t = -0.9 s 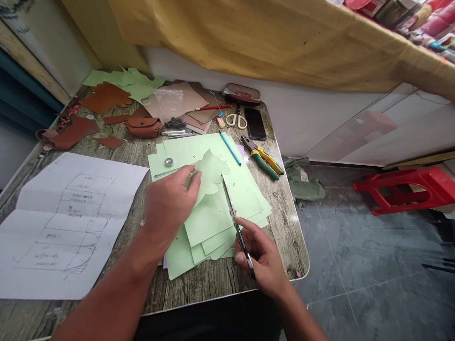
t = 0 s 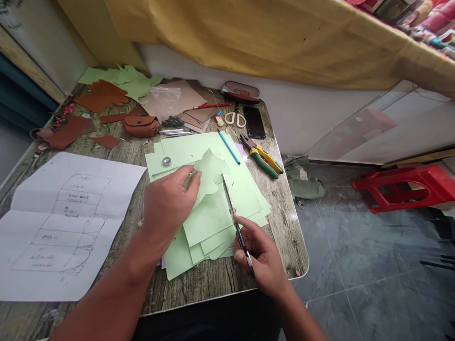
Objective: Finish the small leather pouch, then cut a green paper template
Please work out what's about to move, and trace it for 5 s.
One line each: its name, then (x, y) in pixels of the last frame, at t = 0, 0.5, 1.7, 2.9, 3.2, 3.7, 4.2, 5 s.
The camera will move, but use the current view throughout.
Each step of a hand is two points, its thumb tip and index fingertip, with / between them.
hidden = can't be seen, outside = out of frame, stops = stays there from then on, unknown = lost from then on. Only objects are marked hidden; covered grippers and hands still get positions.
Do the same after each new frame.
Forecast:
green paper template: (209, 173) (209, 174) (196, 162) (222, 165) (229, 178) (236, 179) (230, 182) (230, 176)
black-handled scissors: (236, 224) (237, 223) (231, 209) (255, 220) stops
left hand: (196, 174)/(195, 171) (196, 175)/(195, 174) (187, 161)/(186, 159) (222, 180)/(215, 176) (211, 171)/(207, 171) (220, 175)/(210, 175) (212, 169)/(209, 171) (223, 181)/(216, 175)
right hand: (233, 250)/(230, 218) (234, 248)/(230, 218) (235, 229)/(225, 205) (258, 160)/(251, 173) (260, 164)/(257, 178) (270, 165)/(259, 181) (250, 173)/(255, 192) (259, 168)/(252, 179)

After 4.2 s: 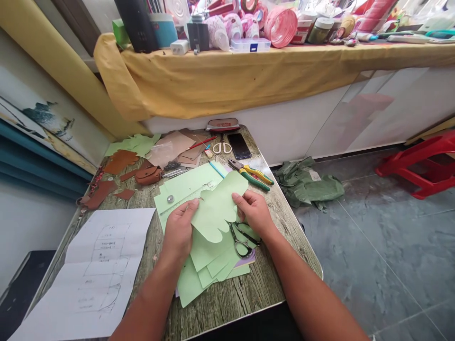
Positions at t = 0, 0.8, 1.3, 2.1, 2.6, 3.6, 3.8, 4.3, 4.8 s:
green paper template: (218, 205) (217, 199) (204, 204) (184, 194) (183, 197) (187, 197) (190, 197) (193, 198) (195, 199)
black-handled scissors: (240, 238) (240, 238) (240, 238) (240, 238) (225, 230) (218, 234) stops
left hand: (199, 198)/(202, 199) (209, 206)/(207, 201) unknown
right hand: (230, 193)/(243, 208) (237, 188)/(239, 197) (226, 200)/(228, 204) (232, 227)/(229, 214) (245, 248)/(231, 228) (227, 246)/(225, 217) (227, 246)/(226, 219) (227, 251)/(226, 220) (226, 250)/(226, 220)

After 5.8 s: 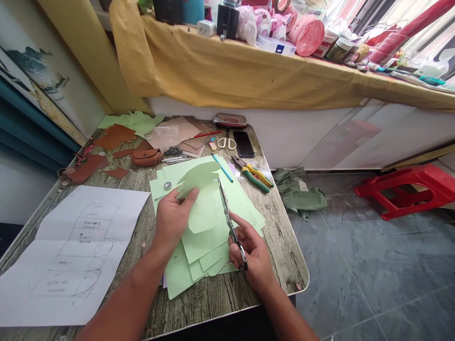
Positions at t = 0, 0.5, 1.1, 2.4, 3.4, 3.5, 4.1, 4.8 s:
left hand: (200, 187)/(196, 185) (201, 188)/(196, 186) (203, 189)/(198, 189) (205, 191)/(199, 188) (202, 189)/(197, 190) (201, 188)/(196, 189) (193, 185)/(193, 187) (190, 184)/(188, 184)

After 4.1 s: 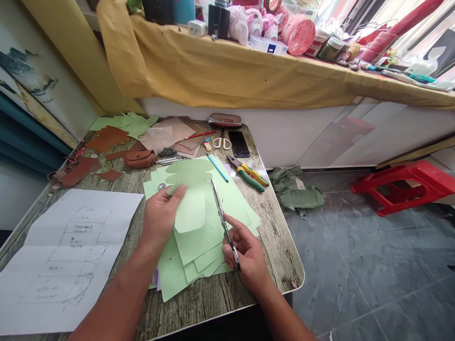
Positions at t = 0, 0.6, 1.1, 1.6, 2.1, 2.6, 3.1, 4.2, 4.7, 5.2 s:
green paper template: (191, 189) (186, 189) (185, 188) (173, 177) (177, 179) (187, 182) (212, 184) (226, 195) (223, 203) (214, 189)
black-handled scissors: (225, 225) (222, 227) (223, 225) (212, 226) (214, 230) (218, 232) stops
left hand: (186, 186)/(187, 188) (183, 185)/(182, 185) (182, 184)/(181, 184) (175, 182)/(178, 182) (177, 183)/(177, 179) (186, 188)/(184, 187) (199, 194)/(199, 193) (214, 202)/(213, 200) (207, 198)/(204, 201) (199, 190)/(195, 188)
right hand: (223, 245)/(223, 216) (219, 247)/(218, 218) (219, 245)/(219, 217) (208, 254)/(204, 223) (216, 237)/(202, 224) (204, 200)/(208, 210) (241, 181)/(241, 194) (237, 188)/(237, 201) (233, 192)/(230, 200) (230, 193)/(230, 199)

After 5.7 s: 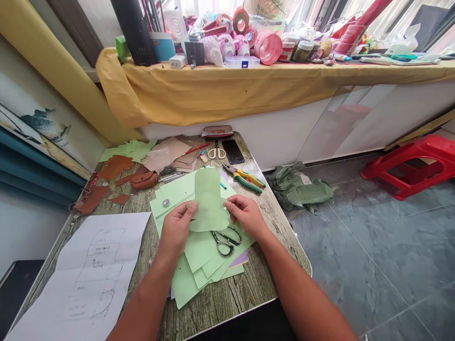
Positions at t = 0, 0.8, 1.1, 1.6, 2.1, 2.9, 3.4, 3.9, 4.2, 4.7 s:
green paper template: (209, 201) (197, 197) (196, 197) (197, 198) (196, 198) (196, 197) (196, 197) (201, 199) (207, 200) (207, 201)
left hand: (199, 202)/(201, 201) (187, 197)/(189, 198) (185, 197)/(187, 196) (182, 196)/(185, 195) (182, 195)/(186, 195) (182, 196)/(186, 196) (182, 195)/(187, 196) (188, 197)/(192, 196) (195, 200)/(201, 198) (195, 200)/(201, 199)
right hand: (223, 202)/(225, 208) (220, 207)/(221, 211) (218, 209)/(221, 213) (218, 211)/(219, 213) (218, 211)/(218, 212) (219, 210)/(218, 211) (219, 209)/(219, 211) (224, 201)/(222, 204) stops

